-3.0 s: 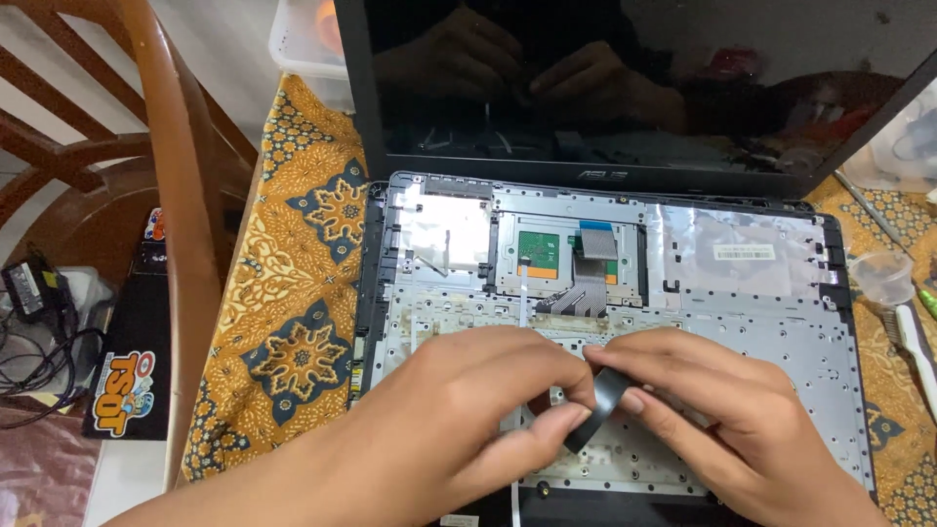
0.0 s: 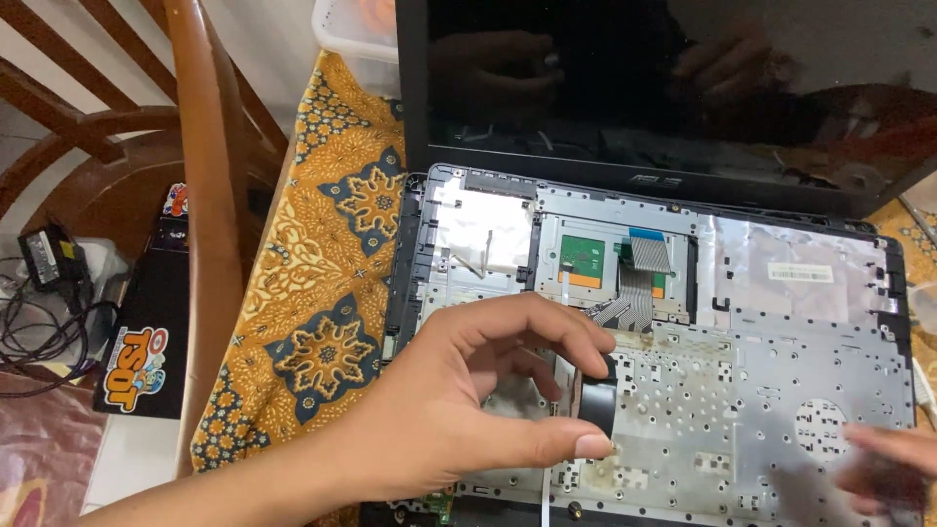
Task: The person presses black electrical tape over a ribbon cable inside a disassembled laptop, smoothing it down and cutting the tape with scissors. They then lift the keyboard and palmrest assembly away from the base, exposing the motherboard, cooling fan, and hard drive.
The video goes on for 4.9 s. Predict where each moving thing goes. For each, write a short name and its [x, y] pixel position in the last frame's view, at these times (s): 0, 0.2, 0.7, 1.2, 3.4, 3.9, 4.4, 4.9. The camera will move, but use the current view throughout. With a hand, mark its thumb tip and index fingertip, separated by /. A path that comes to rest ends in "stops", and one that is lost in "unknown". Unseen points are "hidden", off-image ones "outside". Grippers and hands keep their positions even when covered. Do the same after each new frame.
roll of black electrical tape: [596, 403] [587, 413] [588, 424] [585, 439] [602, 446] [606, 471] [618, 518] outside
black-handled scissors: [878, 483] [803, 446] [750, 466] [775, 470] [772, 450] [820, 385] [879, 307] [831, 278]
small strip of black tape: hidden hidden hidden hidden hidden [641, 346] [687, 394] [685, 417]
left hand: [600, 438]/[594, 377] [586, 452]/[587, 382] [601, 464]/[598, 397] [598, 479]/[599, 415] [601, 482]/[612, 408] [563, 480]/[636, 355] outside/[670, 397] outside/[691, 408]
right hand: [804, 425]/[847, 497] [835, 438]/[762, 403] [784, 434]/[871, 512] [862, 485]/[784, 447] [845, 520]/[779, 416] unknown

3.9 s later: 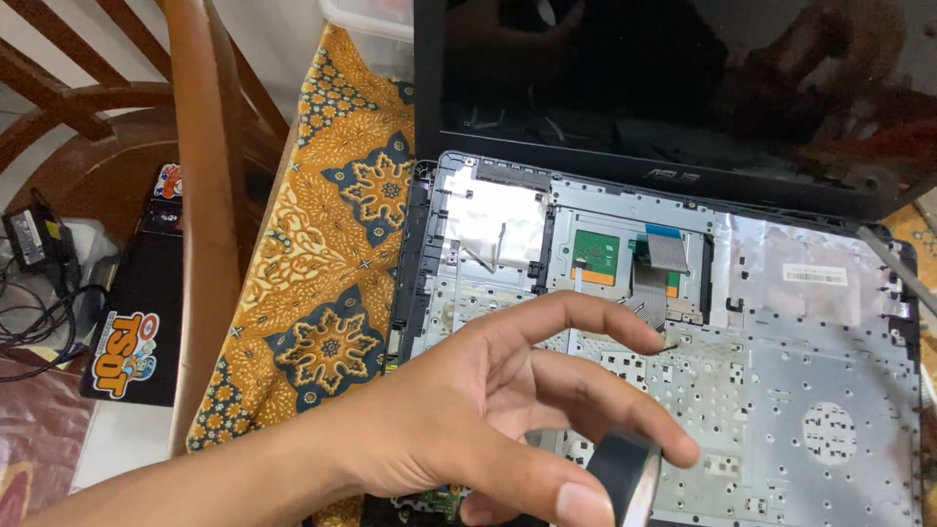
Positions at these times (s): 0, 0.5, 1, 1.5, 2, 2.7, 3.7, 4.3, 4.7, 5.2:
roll of black electrical tape: [624, 477] outside outside [659, 468] [664, 423] stops
black-handled scissors: [826, 384] [890, 307] [839, 274] stops
small strip of black tape: [666, 348] [715, 400] [701, 420] [833, 350] [718, 261] [575, 235] [614, 314] [596, 355] [596, 370] [594, 384]
white ribbon cable with blue tip: [474, 256] [474, 256] [474, 256] [474, 256] [474, 256] [424, 419] [483, 308] [455, 330] [458, 327] [463, 344]
left hand: [588, 493]/[655, 356] outside/[689, 401] outside/[711, 412] [673, 463]/[746, 395] [499, 285]/[462, 222] [471, 282]/[462, 311] [514, 403]/[518, 404] [428, 332]/[438, 287] [448, 311]/[431, 317] [435, 364]/[435, 333]

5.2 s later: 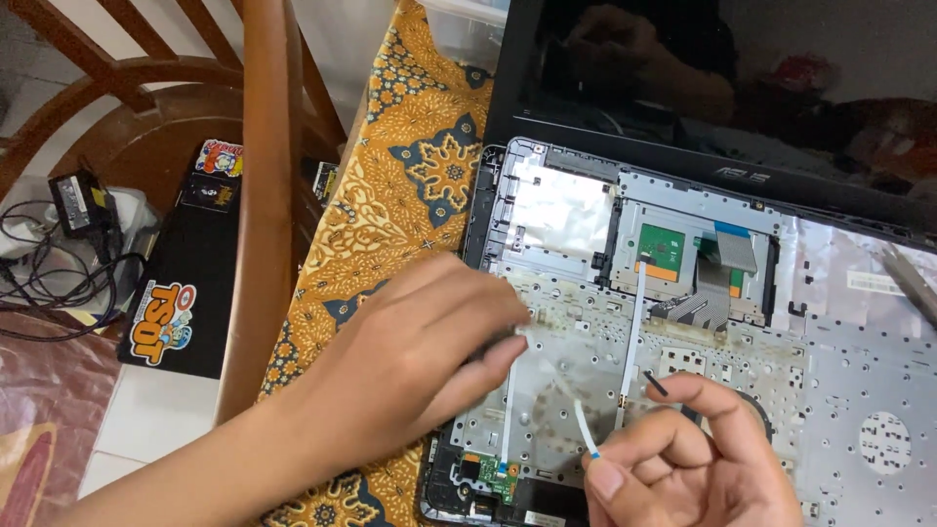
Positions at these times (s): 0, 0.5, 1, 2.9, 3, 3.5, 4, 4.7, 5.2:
small strip of black tape: [656, 384] [667, 383] [658, 380] hidden [622, 447] [622, 442] [624, 441] hidden hidden
white ribbon cable with blue tip: [530, 334] [528, 321] [531, 324] [527, 318] [528, 317] [529, 318] [541, 319] stops
left hand: [522, 349]/[519, 319] [599, 421]/[589, 424] [599, 421]/[586, 426] [578, 400]/[559, 443] [576, 397]/[556, 443] [576, 401]/[580, 435] [578, 399]/[585, 433] [575, 397]/[580, 436] [588, 423]/[591, 453]
right hand: [597, 469]/[650, 397] [604, 445]/[662, 398] [602, 445]/[650, 393] unknown

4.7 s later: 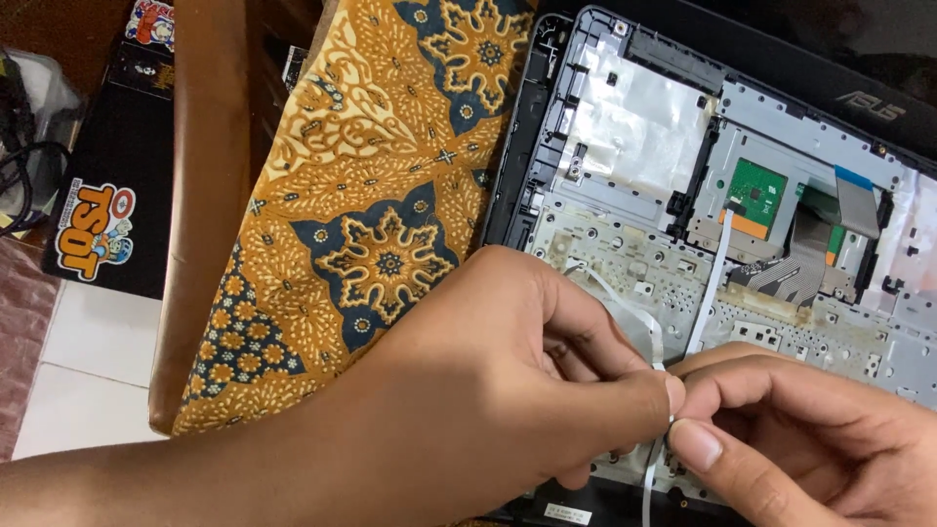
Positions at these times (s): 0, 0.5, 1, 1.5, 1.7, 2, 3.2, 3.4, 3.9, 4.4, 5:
small strip of black tape: hidden hidden hidden [677, 443] [680, 442] [677, 441] [889, 323] [879, 307] [792, 349] [737, 338] [729, 315]
white ribbon cable with blue tip: [590, 272] [593, 275] [593, 272] [591, 269] [589, 267] [587, 271] [550, 391] [557, 349] [573, 378] [739, 283] [740, 306]
left hand: [664, 404]/[656, 450] [680, 441]/[665, 471] [677, 480]/[672, 473] [675, 462]/[674, 456] [656, 454]/[675, 460] [662, 461]/[668, 453] [679, 273]/[651, 132] [685, 217]/[664, 192] [729, 304]/[712, 287] [715, 284]/[722, 285] [718, 280]/[722, 296]
right hand: [680, 434]/[667, 430] [681, 429]/[676, 438] [689, 453]/[680, 451] [689, 453]/[683, 438] [687, 458]/[684, 432] [683, 454]/[681, 429] [791, 387]/[899, 331] [799, 371]/[884, 316] [824, 367]/[789, 348] [758, 353]/[752, 333] [730, 346]/[741, 334]

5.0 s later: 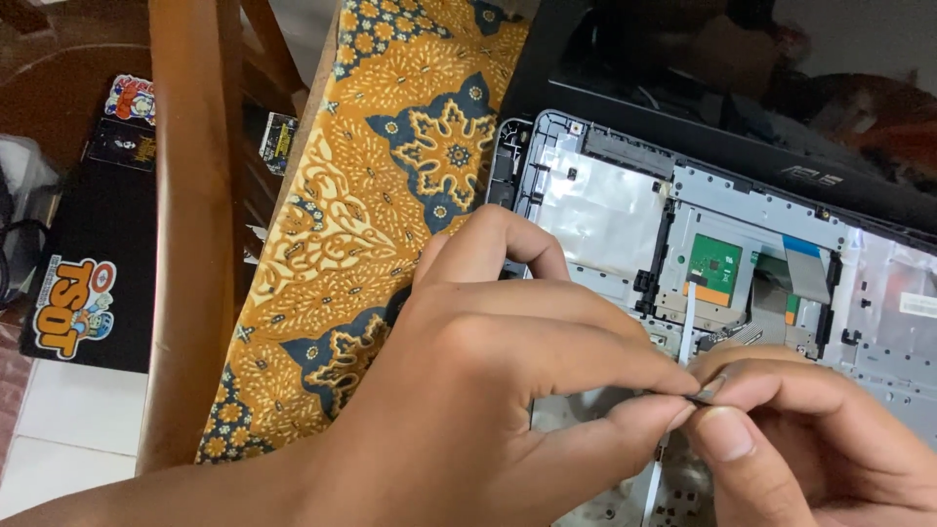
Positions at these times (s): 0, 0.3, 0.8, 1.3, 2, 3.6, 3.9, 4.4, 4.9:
small strip of black tape: [700, 400] [705, 403] [701, 402] [847, 381] hidden hidden hidden hidden hidden
white ribbon cable with blue tip: [709, 391] [715, 390] [712, 392] [697, 429] hidden [553, 343] [562, 352] [562, 352] [569, 342]
left hand: [680, 399]/[687, 402] [682, 403]/[700, 400] [678, 400]/[693, 401] [680, 386]/[675, 405] [653, 421]/[625, 467] [639, 512]/[628, 519] [643, 506]/[634, 512] [639, 490]/[631, 484] [642, 481]/[637, 510]
right hand: [706, 413]/[715, 400] [709, 416]/[717, 405] [714, 416]/[718, 403] [732, 484]/[849, 388] [697, 484]/[806, 447] outside outside/[750, 512] [657, 497]/[670, 506] [663, 485]/[668, 492]

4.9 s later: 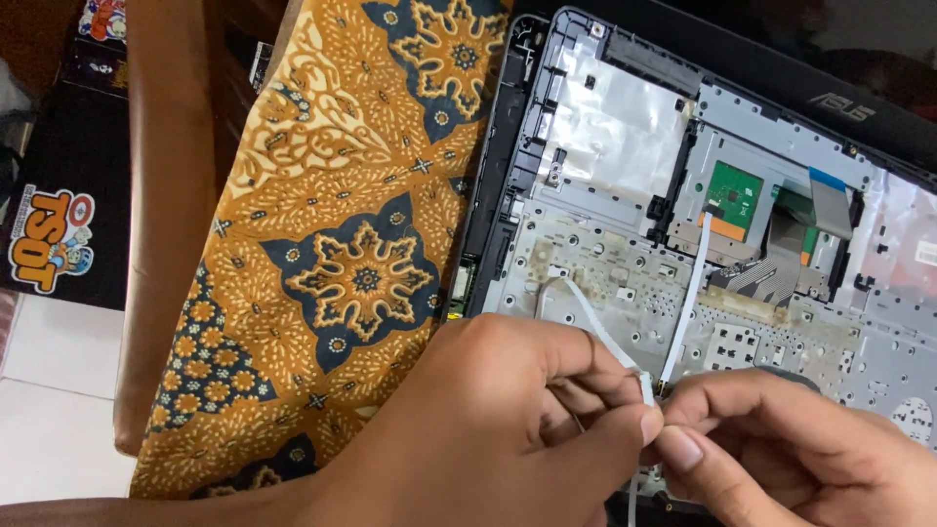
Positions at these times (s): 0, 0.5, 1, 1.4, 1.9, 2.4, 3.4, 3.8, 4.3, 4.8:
left hand: [641, 417]/[634, 447] [638, 405]/[642, 462] [668, 446]/[678, 452] [679, 458]/[665, 443] [664, 438]/[655, 424] [654, 425]/[652, 416] [667, 431]/[661, 406] [670, 434]/[666, 414] [667, 438]/[661, 433] [655, 449]/[647, 441]
right hand: [656, 434]/[661, 442] [658, 428]/[663, 437] [669, 432]/[670, 442] [662, 441]/[674, 438] [681, 477]/[692, 459] [664, 453]/[660, 418] [656, 447]/[668, 428] [659, 454]/[671, 429] [659, 445]/[670, 420] [657, 434]/[659, 442]

